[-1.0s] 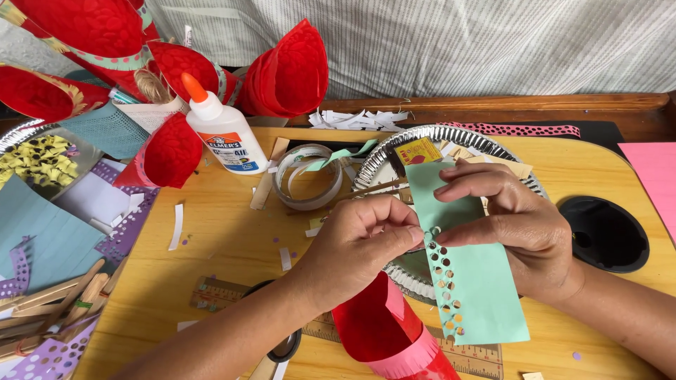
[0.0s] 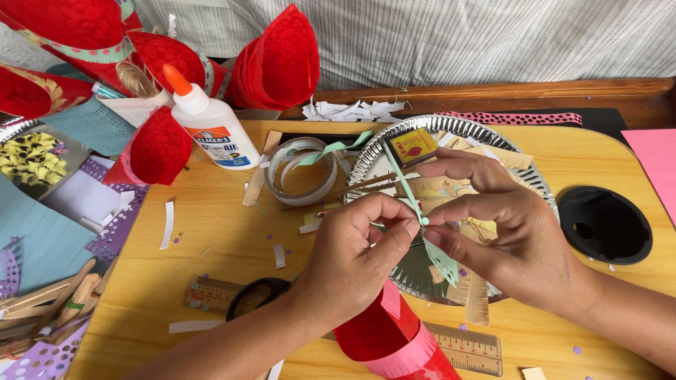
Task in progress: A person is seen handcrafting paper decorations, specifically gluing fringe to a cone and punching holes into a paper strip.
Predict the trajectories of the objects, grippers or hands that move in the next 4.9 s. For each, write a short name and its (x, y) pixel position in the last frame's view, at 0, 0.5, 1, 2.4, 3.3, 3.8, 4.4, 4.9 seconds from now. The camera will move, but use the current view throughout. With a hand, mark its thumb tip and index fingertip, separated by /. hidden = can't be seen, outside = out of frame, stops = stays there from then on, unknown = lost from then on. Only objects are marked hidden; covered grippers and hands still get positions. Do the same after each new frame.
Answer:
mint green paper strip with punched holes: (425, 220) (413, 209) (414, 206) (366, 176) (403, 204) (405, 209) (348, 154) (410, 190)
left hand: (414, 223)/(418, 230) (416, 231)/(417, 243) (410, 238)/(413, 246) (351, 188)/(350, 208) (410, 234)/(425, 238) (409, 236)/(427, 238) (331, 170)/(335, 183) (396, 210)/(411, 207)
right hand: (431, 235)/(425, 227) (430, 238)/(423, 232) (433, 242)/(424, 236) (453, 225)/(443, 250) (430, 238)/(422, 224) (433, 236)/(421, 231) (441, 228)/(431, 235) (468, 232)/(441, 197)

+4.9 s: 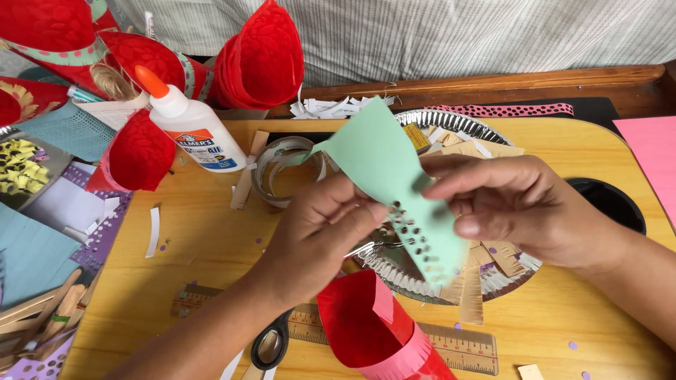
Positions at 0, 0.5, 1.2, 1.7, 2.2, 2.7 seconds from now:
mint green paper strip with punched holes: (399, 190) (493, 101) (469, 130) (470, 126) (542, 133) (508, 209)
metal hole punch: (375, 241) (380, 237) (394, 206) (375, 208) (396, 224) (396, 212)
left hand: (385, 211)/(400, 208) (380, 265)/(351, 247) (380, 221)/(362, 224) (369, 222)/(355, 237) (366, 212)/(361, 230) (387, 226)/(368, 215)
right hand: (460, 231)/(431, 196) (505, 127)/(509, 104) (487, 157)/(471, 116) (482, 161)/(477, 96) (541, 116)/(525, 107) (483, 184)/(412, 166)

